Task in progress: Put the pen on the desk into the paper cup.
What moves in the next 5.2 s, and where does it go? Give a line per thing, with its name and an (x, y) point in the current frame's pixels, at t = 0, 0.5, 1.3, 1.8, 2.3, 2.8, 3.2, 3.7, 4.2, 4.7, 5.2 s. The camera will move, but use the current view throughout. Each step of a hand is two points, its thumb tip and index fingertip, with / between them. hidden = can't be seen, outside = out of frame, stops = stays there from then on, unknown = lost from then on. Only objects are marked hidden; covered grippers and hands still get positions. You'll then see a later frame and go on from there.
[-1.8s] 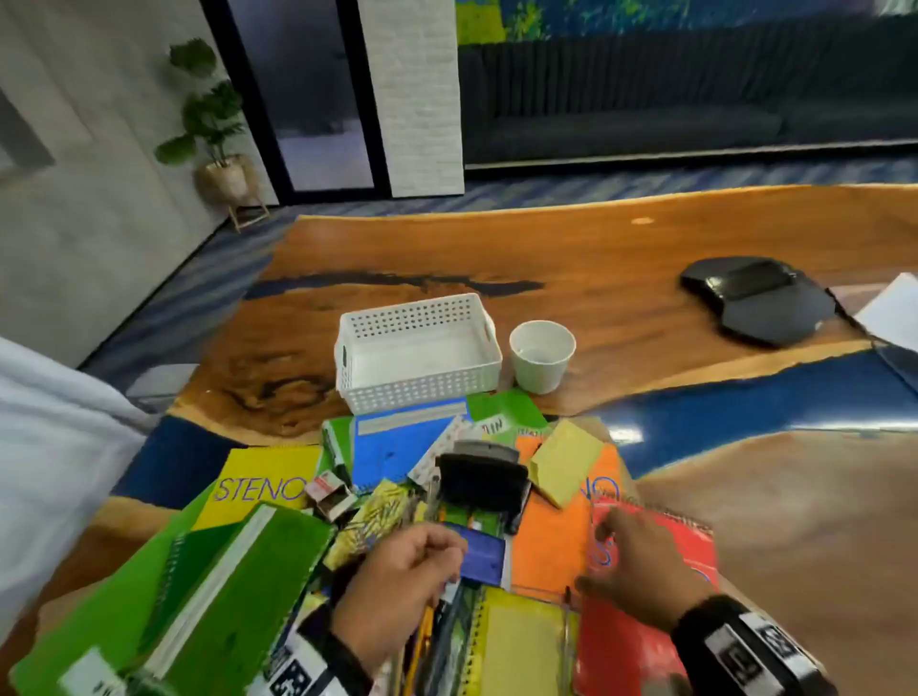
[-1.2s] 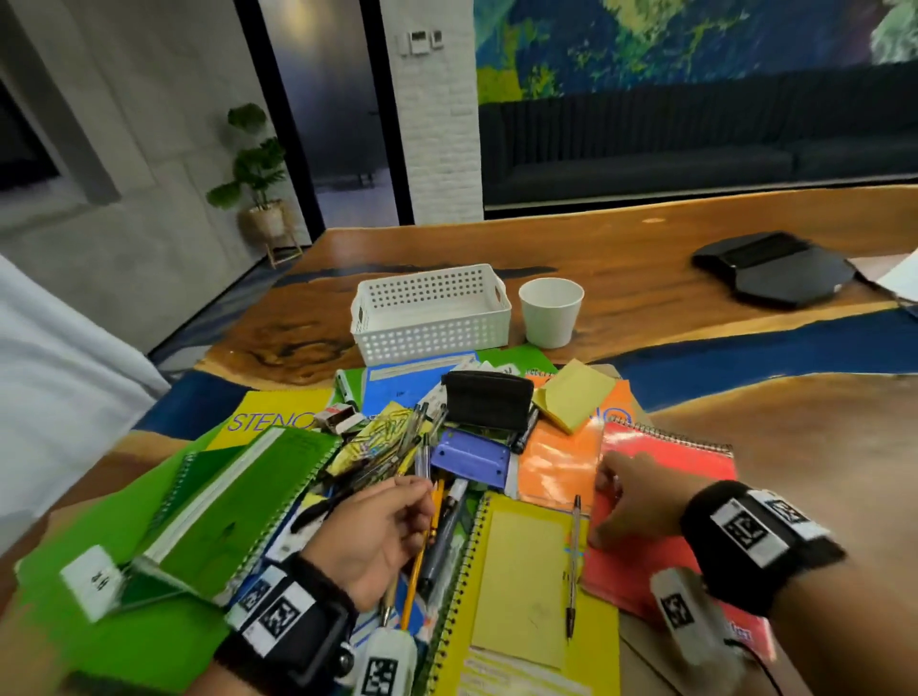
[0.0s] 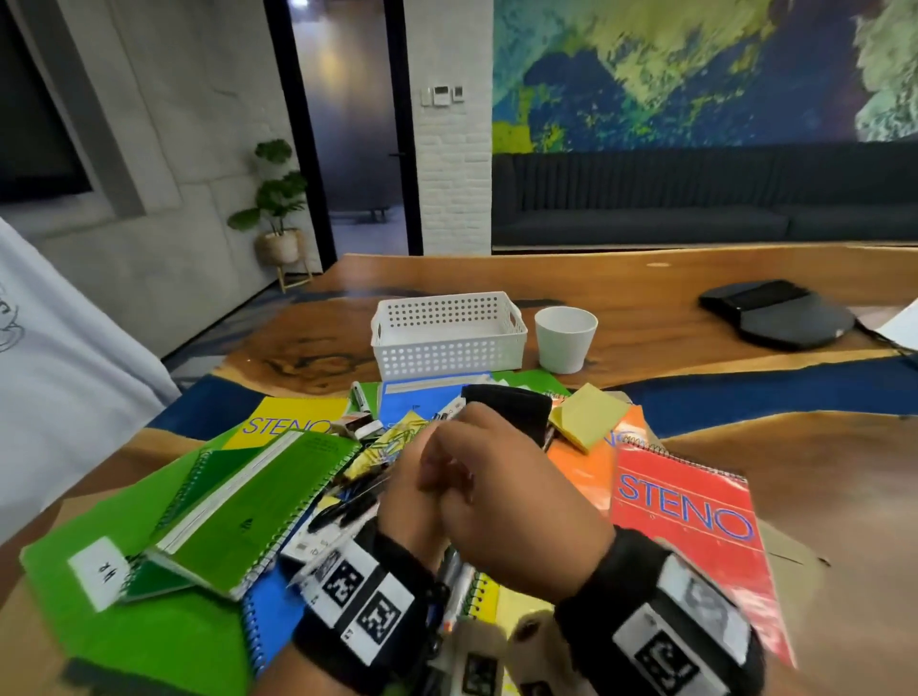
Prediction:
white paper cup: (565, 339) (565, 339) (565, 339) (587, 331) (606, 470) (635, 451) (641, 445) (626, 457) (618, 462) (594, 479) (595, 479)
gray ballpoint pen with black end: hidden hidden hidden (393, 409) (489, 376) (674, 436) (672, 432) (651, 450) (640, 456) (616, 470) (617, 472)
clear ballpoint pen with black tip: (593, 579) (593, 579) (593, 579) (593, 579) (593, 579) (593, 579) (593, 579) (549, 582) (519, 388) (572, 452) (578, 445)
right hand: (445, 486)/(426, 495) (498, 437)/(498, 431) (580, 364)/(599, 327) (583, 327)/(606, 321) (638, 499)/(612, 430) (636, 474)/(648, 400) (637, 467)/(659, 394) (627, 490)/(636, 406) (627, 502)/(626, 413) (611, 526)/(599, 429) (610, 522)/(601, 427)

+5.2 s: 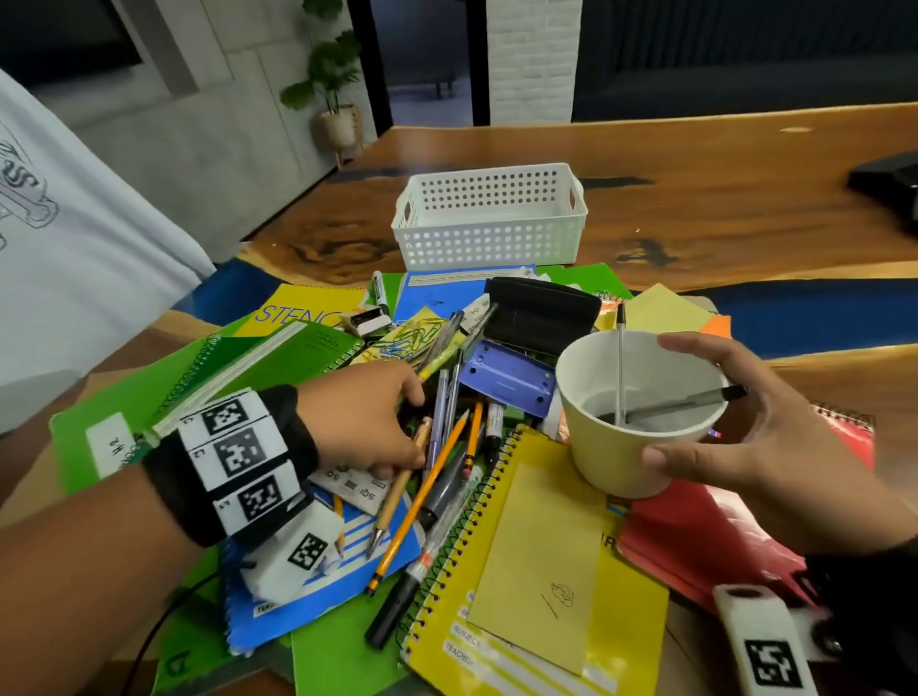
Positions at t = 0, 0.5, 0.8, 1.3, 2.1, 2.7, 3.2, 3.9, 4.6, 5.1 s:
gray ballpoint pen with black end: (671, 406) (663, 409) (674, 368) (682, 379) (689, 373) (685, 371) (693, 369) stops
clear ballpoint pen with black tip: (620, 364) (624, 365) (619, 356) (628, 356) stops
tan wooden pen: (399, 485) (524, 273) (605, 408) (611, 402) (610, 399) (598, 394) (604, 394) (601, 387) stops
lavender pen: (438, 416) (438, 416) (438, 416) (435, 424) (661, 375) (650, 369) (654, 371) (643, 378) (649, 376) (650, 374)
clear ballpoint pen with black tip: (452, 402) (452, 402) (452, 402) (452, 402) (452, 402) (452, 394) (498, 237) (648, 364) stops
lime green pen: (442, 356) (442, 356) (442, 356) (442, 356) (442, 356) (442, 356) (442, 356) (442, 356) (471, 315) (677, 207)
left hand: (427, 459)/(426, 413) (506, 273)/(501, 230) (487, 309)/(490, 308) (448, 391)/(429, 407) (518, 305)/(517, 293) (468, 404)/(445, 415) (490, 225)/(494, 234) (454, 285)/(447, 284) (441, 326)/(463, 295) (576, 290)/(579, 250)

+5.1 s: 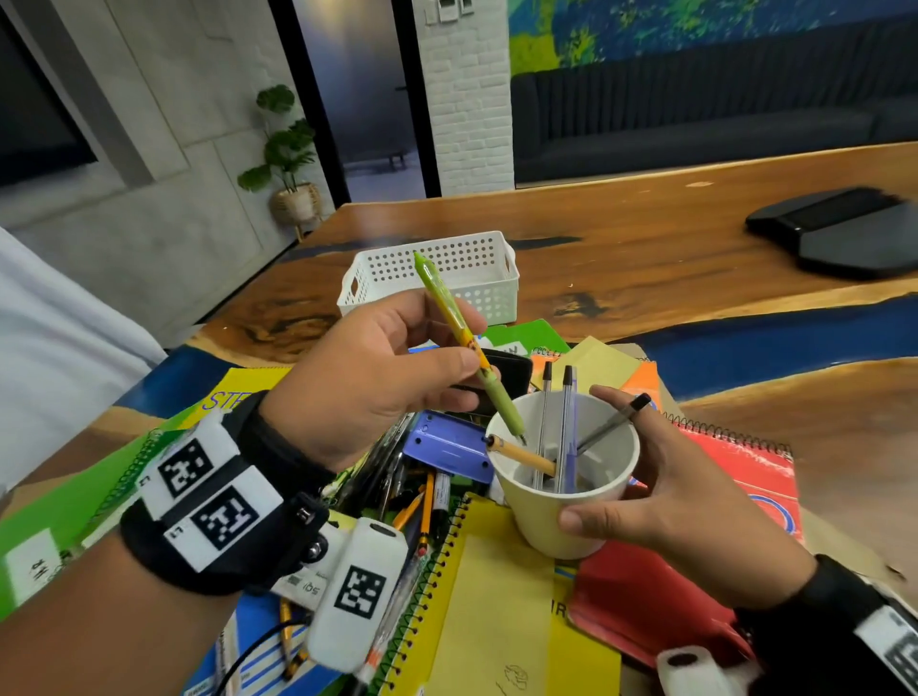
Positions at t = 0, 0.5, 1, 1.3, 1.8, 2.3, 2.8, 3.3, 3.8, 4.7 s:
white paper cup: (561, 475) (563, 474) (563, 472) (565, 472) (563, 477) (551, 479) (556, 477) (539, 491) stops
gray ballpoint pen with black end: (611, 425) (609, 425) (606, 423) (609, 421) (605, 425) (592, 427) (598, 427) (579, 436) stops
clear ballpoint pen with black tip: (544, 420) (542, 419) (536, 407) (540, 406) (538, 406) (522, 402) (528, 401) hidden hidden hidden
tan wooden pen: (522, 455) (521, 457) (520, 444) (523, 445) (521, 447) (513, 440) (517, 438) (494, 448) stops
lavender pen: (571, 435) (570, 437) (565, 433) (566, 430) (562, 434) (547, 435) (553, 433) (534, 446) (534, 443) (542, 448)
clear ballpoint pen with black tip: (565, 428) (565, 427) (554, 426) (557, 425) (553, 431) (540, 430) (546, 428) hidden hidden hidden
lime green pen: (469, 346) (490, 386) (505, 452) (509, 452) (508, 465) (510, 475) (512, 473) (493, 487) stops
black and clear click pen: hidden hidden hidden hidden (472, 415) (484, 425) (496, 438) (467, 434) stops
white pen: hidden hidden hidden hidden hidden (304, 623) (409, 353) (519, 448) (520, 446) (528, 456)
dark ballpoint pen: hidden hidden hidden hidden hidden (345, 539) (345, 539) (345, 539) (364, 535) (502, 446)
left hand: (482, 369)/(482, 332) (489, 399)/(506, 355) (360, 455)/(330, 446) (346, 438)/(334, 435) (467, 406)/(470, 383) (336, 583)/(286, 589) (401, 355)/(405, 366) (382, 493)/(369, 494) (398, 504)/(366, 520) (416, 360)/(425, 362)
right hand: (567, 539)/(584, 390) (567, 539)/(583, 391) (573, 541)/(579, 392) (575, 539)/(582, 391) (559, 544)/(576, 392) (584, 568)/(569, 393) (571, 551)/(574, 391) (566, 578)/(556, 405) stops

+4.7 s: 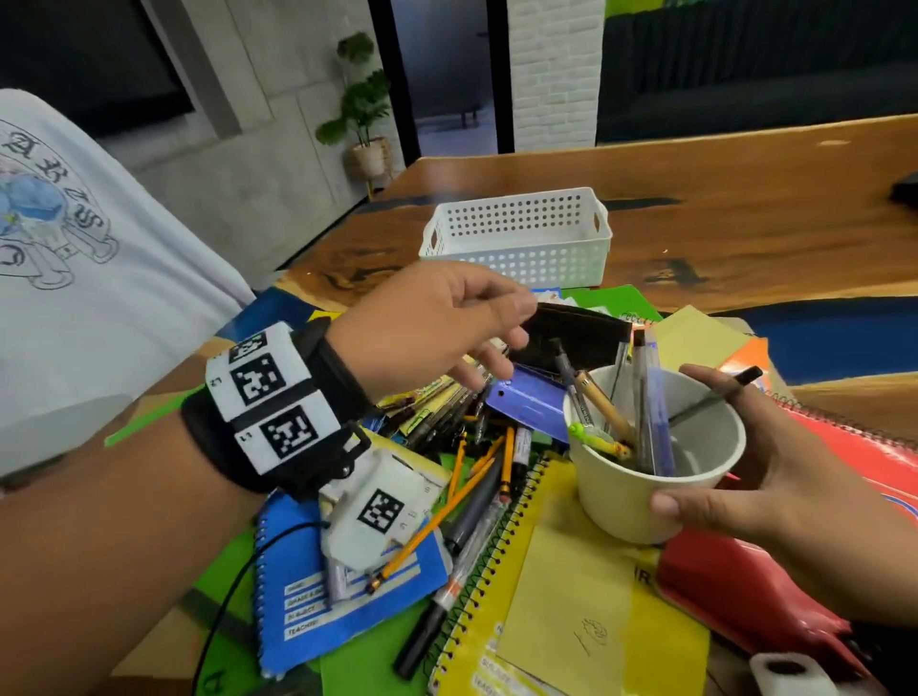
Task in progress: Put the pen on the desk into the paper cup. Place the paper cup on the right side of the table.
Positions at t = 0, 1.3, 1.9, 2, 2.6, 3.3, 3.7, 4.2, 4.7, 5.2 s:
white paper cup: (653, 453) (652, 453) (653, 454) (651, 452) (656, 455) (655, 457) (655, 457) (655, 457) (655, 439) (351, 341)
tan wooden pen: (605, 408) (597, 402) (598, 397) (598, 395) (608, 399) (602, 396) (599, 395) (597, 394) (450, 338) (313, 286)
lavender pen: (657, 409) (661, 410) (663, 417) (663, 420) (662, 409) (662, 407) (661, 403) (661, 399) (666, 365) (355, 260)
lime green pen: (600, 441) (587, 429) (586, 426) (583, 425) (582, 420) (583, 421) (587, 419) (586, 420) (588, 378) (279, 292)
black and clear click pen: (571, 382) (570, 375) (572, 375) (572, 377) (574, 373) (573, 369) (572, 367) (573, 369) (582, 324) hidden
dark ballpoint pen: (641, 395) (644, 386) (653, 381) (654, 375) hidden hidden hidden hidden hidden hidden
gray pen with dark cap: hidden hidden (455, 339) (480, 270) (735, 420) (731, 426) (737, 423) (734, 425) hidden hidden
translucent gray ballpoint pen: hidden hidden hidden hidden hidden (654, 320) (638, 380) (639, 377) hidden hidden
gray ballpoint pen with black end: hidden hidden hidden hidden hidden hidden hidden (457, 333) (721, 356) hidden
left hand: (521, 306)/(527, 310) (572, 311)/(557, 289) (459, 370)/(445, 359) (500, 321)/(488, 305) (457, 404)/(438, 398) (646, 375)/(619, 349) (474, 408)/(440, 410) (468, 365)/(463, 363) (545, 284)/(524, 242) (348, 366)/(377, 311)
right hand: (683, 537)/(672, 367) (652, 519)/(666, 372) (662, 525)/(668, 374) (653, 523)/(670, 370) (674, 535)/(674, 368) (661, 528)/(668, 376) (652, 521)/(673, 372) (664, 527)/(671, 375) (659, 476)/(676, 358) (451, 350)/(446, 294)

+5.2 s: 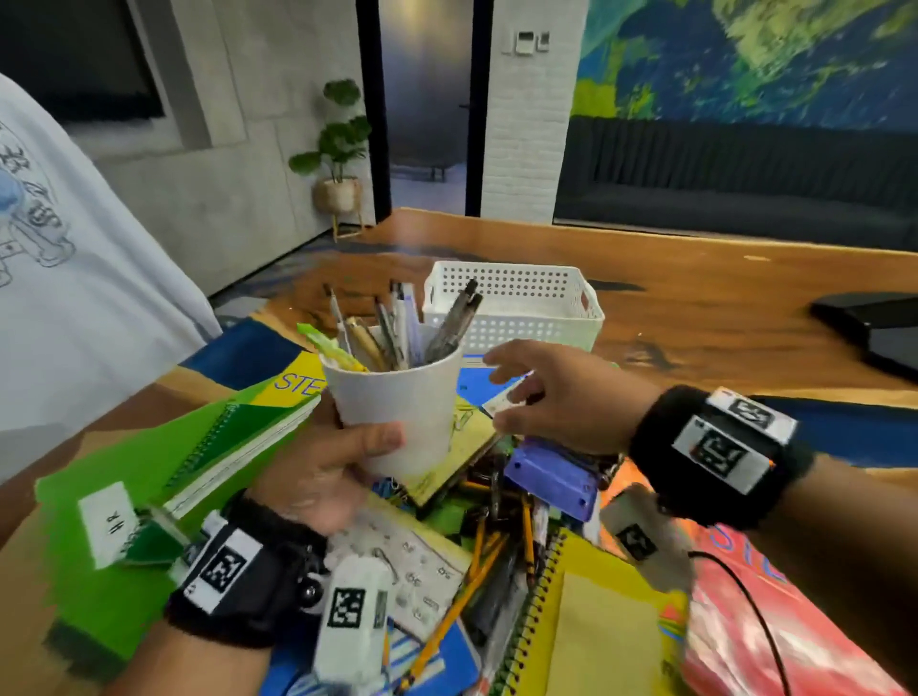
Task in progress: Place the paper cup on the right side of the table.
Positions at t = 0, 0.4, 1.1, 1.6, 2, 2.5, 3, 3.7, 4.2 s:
white paper cup: (397, 406) (369, 399) (394, 421) (391, 422) (387, 419) (405, 431) (406, 432) (389, 416) (396, 423)
tan wooden pen: (366, 346) (332, 346) (365, 362) (360, 362) (353, 359) (376, 368) (379, 371) (353, 361) (366, 364)
lavender pen: (412, 326) (370, 327) (401, 349) (397, 348) (389, 340) (409, 355) (411, 355) (385, 340) (399, 343)
lime green pen: (330, 349) (302, 348) (337, 362) (333, 364) (328, 360) (351, 368) (353, 369) (323, 360) (339, 364)
gray ballpoint pen with black end: hidden hidden (499, 314) (446, 345) (434, 343) (459, 359) hidden hidden hidden
teal grip pen: hidden hidden (493, 428) (493, 428) (485, 401) (474, 364) (462, 326) (429, 343) (442, 356)
clear pen with gray grip: hidden hidden (469, 474) (469, 474) (469, 474) (469, 474) (469, 474) (484, 487) (449, 327)
left hand: (412, 438)/(412, 373) (375, 430)/(375, 367) (395, 459)/(407, 388) (400, 454)/(403, 387) (399, 446)/(401, 380) (411, 464)/(412, 389) (413, 465)/(416, 392) (404, 446)/(398, 381) (406, 455)/(406, 385)
right hand: (488, 421)/(480, 363) (500, 424)/(485, 423) (532, 283)/(534, 297) (459, 277)/(470, 258) (508, 416)/(517, 432) (501, 453)/(485, 460) (515, 312)/(467, 310) (501, 476)/(476, 487) (495, 317)/(467, 307)

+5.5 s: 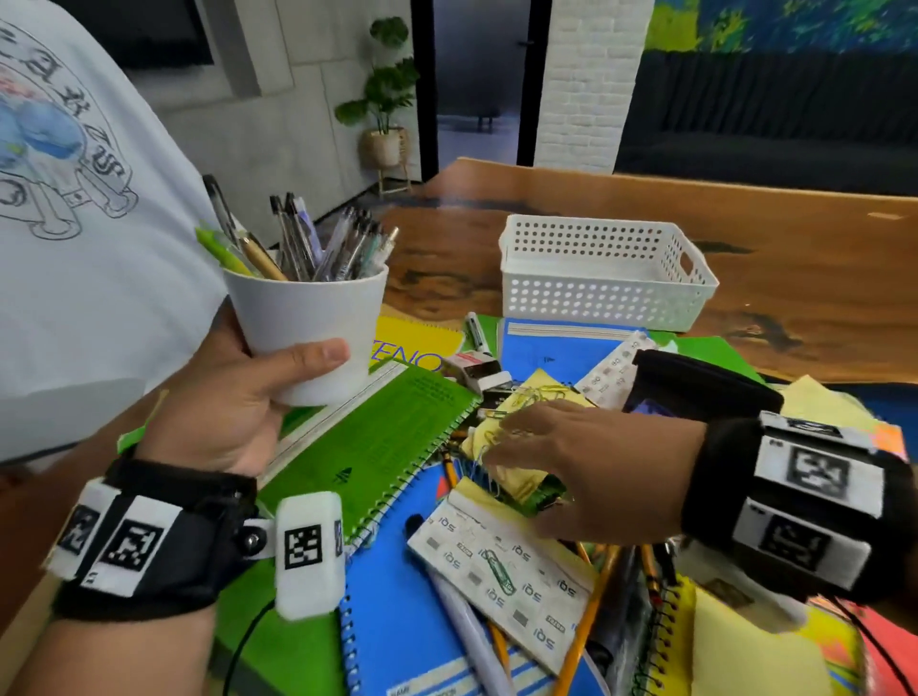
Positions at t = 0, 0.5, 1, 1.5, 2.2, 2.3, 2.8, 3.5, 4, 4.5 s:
white paper cup: (310, 329) (369, 397) (352, 396) (343, 396) (440, 370) (454, 378) (459, 402) (461, 398) stops
tan wooden pen: (260, 257) (343, 329) (327, 326) (324, 328) (418, 299) (435, 306) (444, 324) stops
lavender pen: (307, 232) (388, 297) (380, 311) (373, 310) (465, 285) (483, 287) (495, 304) stops
lime green pen: (224, 251) (306, 325) (295, 332) (291, 335) (377, 297) (395, 306) (413, 340) (412, 335) stops
clear pen with gray grip: (379, 254) (433, 339) (408, 352) (408, 344) (522, 294) (537, 305) (546, 346) (546, 346) (549, 349) (557, 348)
sticky note pad with printed backing: (505, 571) (529, 593) (569, 530) (586, 540) stops
yellow sticky pad with paper clips: (528, 423) (531, 414) (538, 428) (544, 440) (564, 432) stops
black hole punch: (703, 387) (703, 387) (703, 387) (703, 387) (739, 368) (773, 357) (759, 384) stops
purple hole punch: (705, 468) (705, 468) (705, 468) (705, 468) (705, 468) (705, 468) (727, 443) (847, 455) (847, 455) hidden
black marker: (614, 610) (614, 610) (614, 610) (614, 610) (614, 610) (614, 610) (614, 610) (614, 610) (718, 585) (842, 526)
short orange pencil: (640, 539) (640, 539) (640, 539) (640, 539) (640, 539) (640, 539) (640, 539) (700, 557) (715, 565) (733, 576)
left hand: (347, 351)/(316, 282) (379, 426)/(372, 357) (369, 417)/(363, 353) (351, 431)/(354, 348) (451, 386)/(451, 334) (481, 404)/(462, 341) (460, 438)/(469, 360) (473, 440)/(465, 356) (478, 441)/(469, 354) (494, 448)/(471, 354)
right hand: (528, 526)/(482, 457) (495, 612)/(417, 526) (513, 511)/(469, 457) (542, 482)/(508, 416) (732, 363)/(743, 357) (764, 350)/(770, 347) (676, 456)/(658, 402) (757, 515)/(649, 513) (684, 642)/(636, 563) (769, 495)/(682, 487)

